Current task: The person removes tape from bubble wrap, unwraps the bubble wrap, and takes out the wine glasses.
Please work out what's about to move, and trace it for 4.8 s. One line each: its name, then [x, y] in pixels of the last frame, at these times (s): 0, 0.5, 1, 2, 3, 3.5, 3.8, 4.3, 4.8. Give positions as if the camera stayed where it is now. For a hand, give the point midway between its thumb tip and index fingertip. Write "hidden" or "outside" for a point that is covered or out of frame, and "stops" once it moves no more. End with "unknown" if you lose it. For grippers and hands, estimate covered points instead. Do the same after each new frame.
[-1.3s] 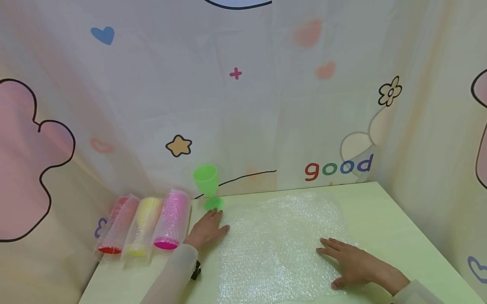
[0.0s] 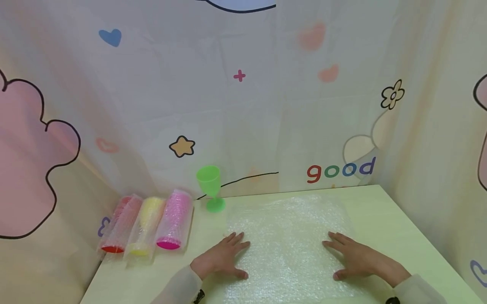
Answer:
pink plastic wine glass: [174, 220] [174, 220] [178, 215] [184, 217] [173, 203] [210, 198] [236, 204] [263, 206] [280, 210]
clear bubble wrap sheet: [174, 221] [174, 221] [180, 217] [185, 220] [174, 207] [211, 203] [237, 208] [263, 210] [281, 214]
left hand: [251, 251] [231, 230] [184, 208] [189, 210] [180, 201] [213, 201] [237, 204] [261, 205] [278, 206]

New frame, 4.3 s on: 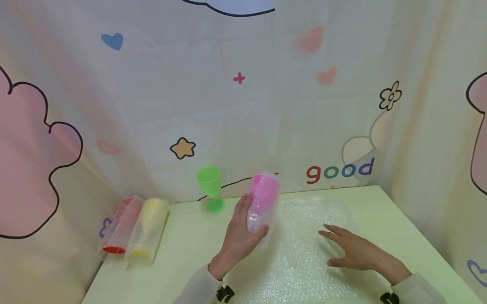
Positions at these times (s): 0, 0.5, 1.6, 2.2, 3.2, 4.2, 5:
pink plastic wine glass: [263, 206] [280, 210] [293, 229] [294, 231] [297, 234] stops
clear bubble wrap sheet: [263, 210] [280, 213] [294, 232] [294, 234] [297, 235] [299, 236] [302, 236]
left hand: [261, 205] [278, 206] [291, 219] [286, 216] [297, 228] [300, 230] [301, 227]
right hand: [321, 241] [328, 250] [314, 231] [302, 223] [300, 225] [305, 223] [310, 208]

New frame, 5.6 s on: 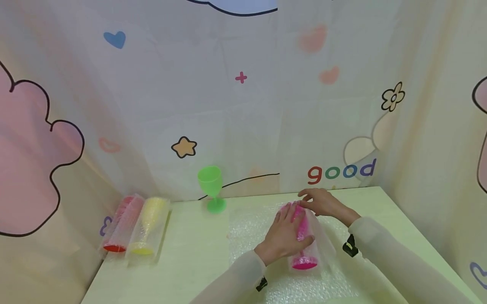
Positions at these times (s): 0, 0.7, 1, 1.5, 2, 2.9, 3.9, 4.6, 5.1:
pink plastic wine glass: [300, 234] [298, 235] [297, 235] [297, 235] [295, 236] [293, 237] [298, 241] [291, 241] [289, 240]
right hand: [298, 198] [304, 197] [308, 198] [299, 197] [306, 196] [315, 202] [311, 226] [313, 233] [307, 230]

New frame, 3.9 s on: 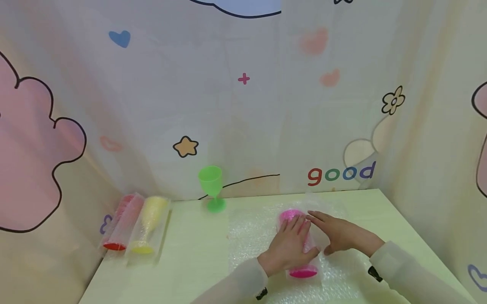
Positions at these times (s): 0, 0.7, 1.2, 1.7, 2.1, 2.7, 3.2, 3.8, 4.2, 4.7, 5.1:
pink plastic wine glass: [298, 241] [291, 241] [289, 241] [288, 241] [282, 242] [273, 241] [271, 241] [264, 242] [258, 242] [250, 242] [245, 243]
clear bubble wrap sheet: [312, 241] [305, 240] [306, 239] [306, 240] [301, 240] [297, 240] [298, 240] [293, 241] [291, 242] [287, 242] [284, 243]
left hand: [312, 228] [300, 232] [306, 226] [309, 233] [296, 233] [277, 231] [291, 226] [283, 235] [269, 236] [256, 236] [245, 236]

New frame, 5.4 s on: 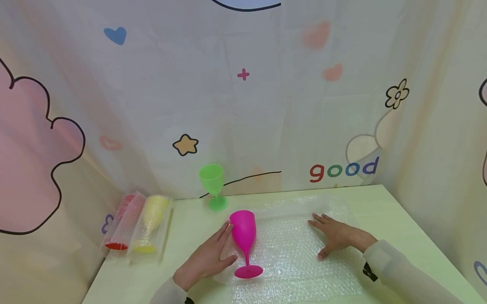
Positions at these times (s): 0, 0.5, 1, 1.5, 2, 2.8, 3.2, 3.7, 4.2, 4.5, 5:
pink plastic wine glass: [245, 242] [239, 243] [239, 243] [241, 242] [239, 239] [222, 219] [205, 207] [194, 199] [194, 197] [193, 200] [196, 201]
left hand: [237, 235] [233, 242] [233, 248] [245, 256] [241, 254] [235, 236] [220, 221] [209, 211] stops

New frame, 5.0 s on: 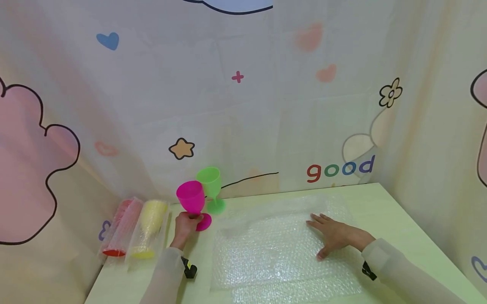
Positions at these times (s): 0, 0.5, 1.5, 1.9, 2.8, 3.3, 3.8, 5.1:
clear bubble wrap sheet: [277, 243] [277, 243] [277, 243] [276, 243] [284, 244] [287, 246] stops
clear bubble wrap sheet: [291, 251] [291, 251] [291, 251] [291, 250] [299, 252] [303, 253] stops
left hand: [207, 213] [208, 211] [239, 231] [239, 237] [242, 241] unknown

